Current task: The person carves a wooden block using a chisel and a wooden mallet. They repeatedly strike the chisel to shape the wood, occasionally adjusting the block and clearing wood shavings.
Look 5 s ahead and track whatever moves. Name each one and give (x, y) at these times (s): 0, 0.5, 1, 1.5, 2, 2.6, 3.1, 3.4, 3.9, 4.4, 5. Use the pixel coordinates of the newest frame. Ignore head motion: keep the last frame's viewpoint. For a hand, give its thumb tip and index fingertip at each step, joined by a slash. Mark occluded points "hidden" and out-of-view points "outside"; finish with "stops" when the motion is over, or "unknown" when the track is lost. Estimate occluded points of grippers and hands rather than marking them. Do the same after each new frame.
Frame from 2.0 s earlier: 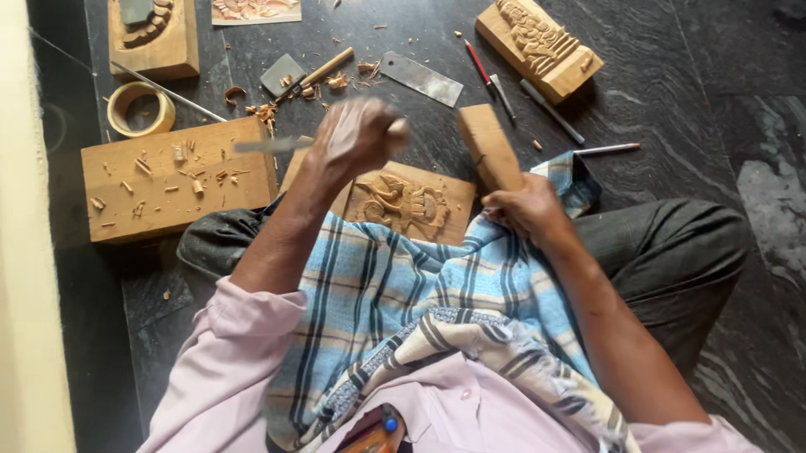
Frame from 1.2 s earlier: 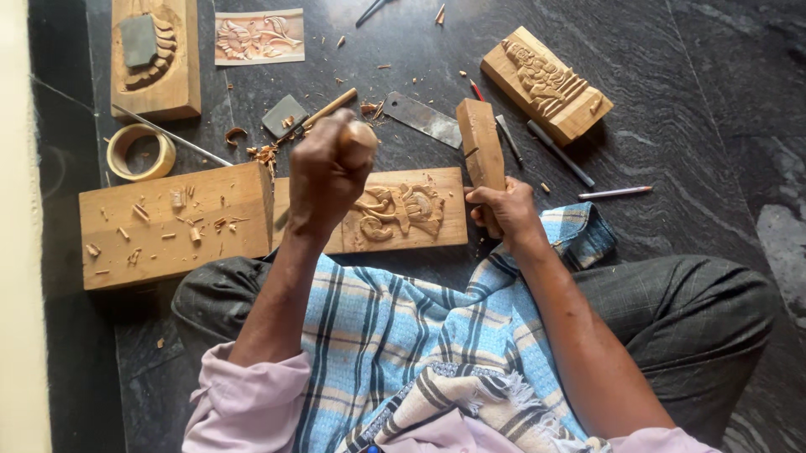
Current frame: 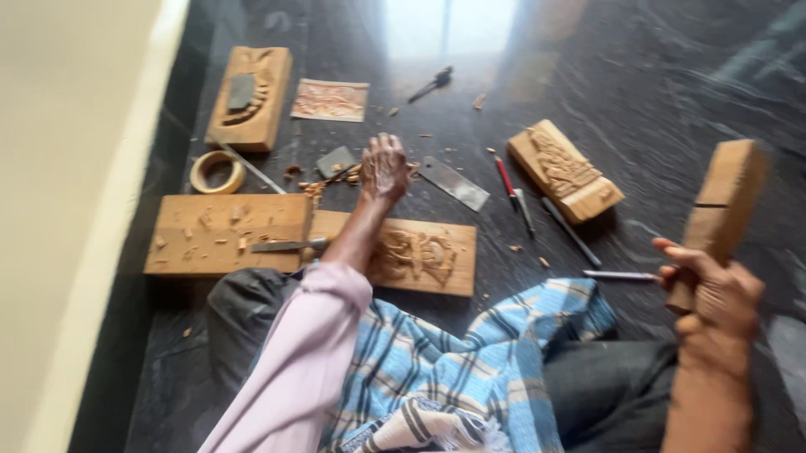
wooden mallet: (718, 220) (697, 209) (690, 214) (686, 208) (665, 211) (560, 205) (547, 201) (548, 200) (534, 192) (507, 195) (559, 191)
small dark-handled carving chisel: (432, 84) (432, 84) (428, 67) (424, 57) (413, 220) (410, 209) (429, 193) (430, 205) (442, 221) (469, 254) (433, 216)
left hand: (399, 162)/(391, 148) (363, 170)/(363, 171) (415, 89)/(417, 64) (421, 77)/(426, 69) (419, 212)/(416, 193) (421, 214)/(420, 209) (433, 210)/(435, 202) (438, 214)/(437, 210) (454, 227)/(452, 226) (479, 258)/(482, 247) (438, 215)/(435, 212)
right hand: (677, 249)/(680, 243) (658, 236)/(664, 233) (653, 252)/(650, 246) (651, 242)/(648, 238) (628, 241)/(639, 238) (537, 236)/(545, 230) (525, 235)/(540, 226) (526, 235)/(543, 225) (505, 236)/(525, 221) (477, 249)/(501, 224) (517, 232)/(538, 220)

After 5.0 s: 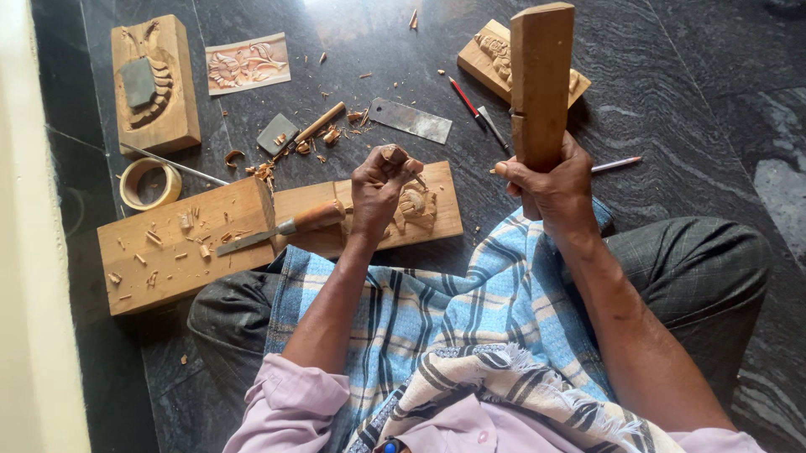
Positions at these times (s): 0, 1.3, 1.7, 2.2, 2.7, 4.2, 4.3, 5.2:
wooden mallet: (539, 103) (482, 138) (483, 133) (471, 130) (461, 135) (464, 135) (466, 137) (449, 158)
small dark-handled carving chisel: (399, 164) (391, 155) (407, 161) (406, 160) (405, 159) (399, 160) (401, 163) (402, 180)
left hand: (415, 162)/(410, 160) (398, 151)/(395, 149) (421, 159)/(415, 155) (424, 158)/(419, 152) (424, 157)/(418, 151) (414, 163)/(408, 160) (415, 163)/(409, 159) (421, 167)/(416, 157)
right hand: (501, 161)/(522, 141) (486, 186)/(503, 115) (490, 182)/(510, 111) (479, 182)/(502, 115) (472, 185)/(493, 119) (480, 178)/(488, 124) (485, 181)/(492, 123) (469, 188)/(470, 137)

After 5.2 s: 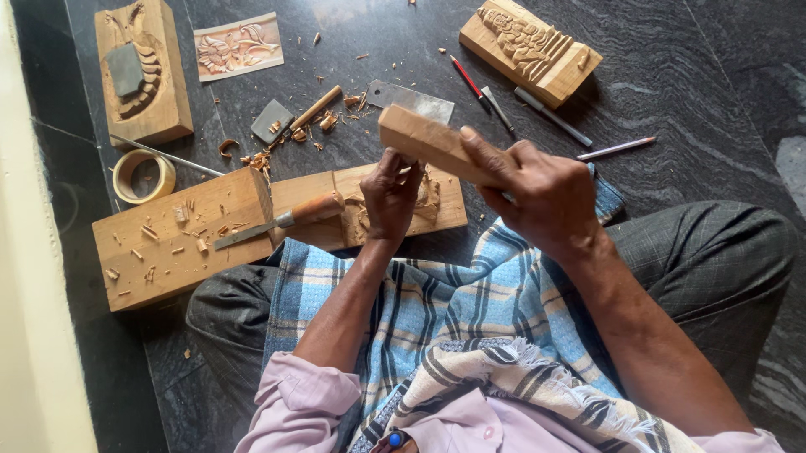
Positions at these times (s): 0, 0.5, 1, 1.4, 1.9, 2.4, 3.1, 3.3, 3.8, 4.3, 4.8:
wooden mallet: (451, 150) (441, 149) (438, 158) (467, 129) (463, 127) (458, 147) (475, 127) (471, 131) (451, 150) (461, 135) (595, 88)
small dark-handled carving chisel: (403, 172) (404, 173) (403, 179) (409, 157) (412, 169) (410, 171) (398, 153) (402, 158) (410, 169) (389, 158) (500, 139)
left hand: (422, 159)/(417, 148) (420, 163)/(414, 143) (419, 166)/(411, 152) (422, 155)/(415, 152) (431, 163)/(423, 150) (426, 165)/(420, 152) (414, 156)/(410, 146) (418, 158)/(414, 148) (423, 160)/(423, 154) (401, 151)/(399, 146) (492, 143)/(505, 130)
right hand: (472, 180)/(472, 128) (466, 183)/(461, 136) (465, 186)/(455, 143) (493, 171)/(499, 116) (487, 169)/(502, 116) (481, 178)/(485, 130) (493, 175)/(510, 110) (490, 180)/(507, 114) (475, 182)/(473, 134) (482, 182)/(494, 120) (564, 141)/(608, 81)

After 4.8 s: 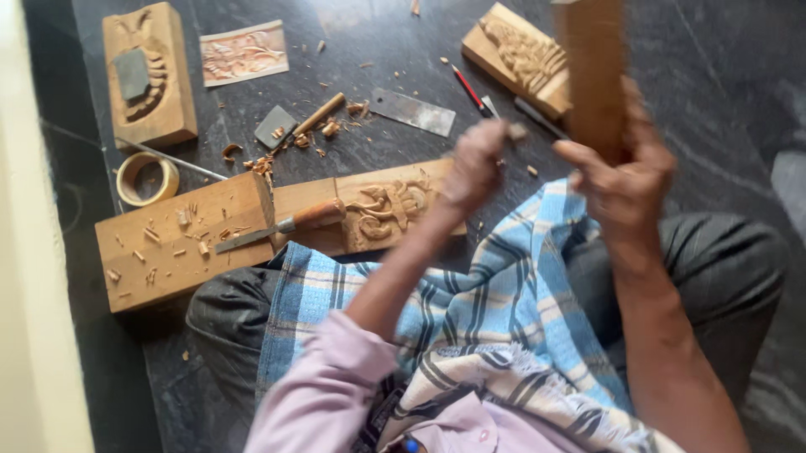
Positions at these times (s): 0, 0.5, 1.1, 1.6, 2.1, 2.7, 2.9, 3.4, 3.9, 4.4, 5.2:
wooden mallet: (596, 91) (636, 117) (609, 128) (559, 176) (560, 177) (567, 175) (562, 175) (557, 180) (571, 172) (549, 181) (561, 177)
small dark-handled carving chisel: (500, 140) (487, 178) (485, 174) (486, 171) (484, 169) (484, 171) (484, 170) (483, 170) (482, 170) (480, 169) (488, 167)
left hand: (492, 143)/(505, 131) (514, 170)/(507, 152) (516, 163)/(507, 142) (511, 164)/(507, 147) (504, 166)/(503, 148) (507, 171)/(506, 160) (505, 171)/(507, 159) (504, 174)/(504, 164) (507, 169)/(504, 164) (501, 173)/(502, 165) (521, 161)/(516, 157)
right hand: (565, 143)/(609, 84) (601, 152)/(626, 120) (572, 174)/(619, 119) (534, 212)/(582, 159) (529, 215)/(573, 166) (536, 212)/(582, 163) (533, 213)/(582, 163) (529, 220)/(575, 171) (541, 208)/(585, 161) (528, 217)/(573, 167) (541, 204)/(567, 163)

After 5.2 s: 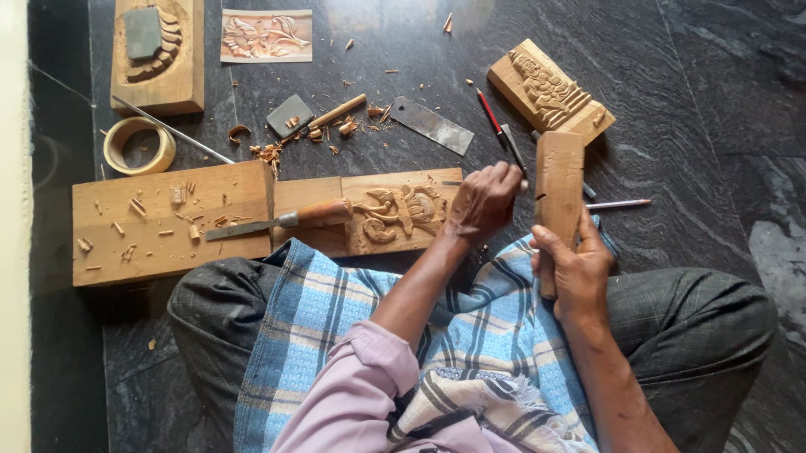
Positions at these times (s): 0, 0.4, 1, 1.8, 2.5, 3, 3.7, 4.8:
wooden mallet: (558, 205) (574, 181) (541, 188) (554, 191) (546, 130) (515, 141) (514, 143) (523, 133)
small dark-handled carving chisel: (485, 184) (480, 174) (479, 173) (480, 161) (476, 156) (475, 153) (471, 152) (462, 140)
left hand: (517, 183)/(513, 179) (501, 171)/(506, 161) (498, 168)/(503, 160) (504, 158)/(505, 125) (494, 150)/(499, 134) (492, 147)/(494, 138) (489, 143)/(490, 136) (458, 135)/(467, 118)
right hand: (537, 228)/(563, 193) (546, 218)/(595, 174) (529, 225)/(575, 176) (534, 210)/(561, 173) (543, 185)/(588, 121) (525, 183)/(565, 125) (526, 181)/(563, 124) (511, 184)/(540, 125)

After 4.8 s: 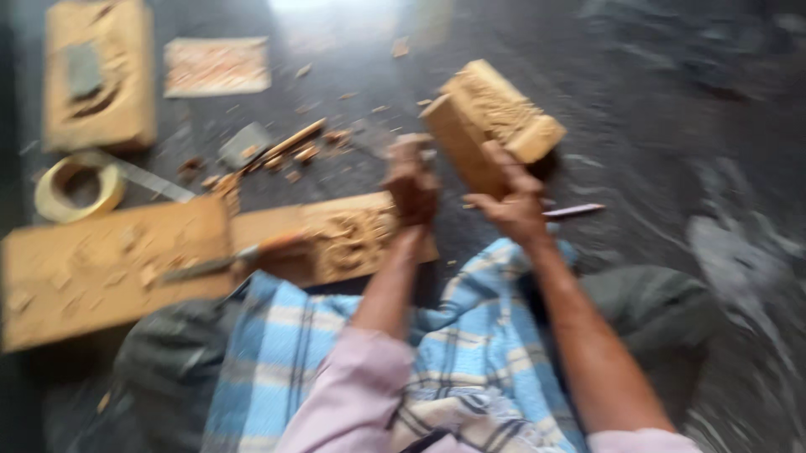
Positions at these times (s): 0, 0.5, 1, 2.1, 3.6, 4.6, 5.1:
wooden mallet: (466, 151) (445, 206) (433, 209) stops
small dark-handled carving chisel: (416, 159) (304, 113) (290, 130) hidden (350, 308) (281, 182) (292, 184)
left hand: (411, 154)/(418, 138) (326, 117)/(327, 112) (308, 129)/(304, 120) (285, 452)/(232, 429) (371, 310)/(356, 309) (292, 176)/(300, 170) (313, 182)/(314, 182)
right hand: (465, 198)/(486, 141) (435, 230)/(453, 202) unknown

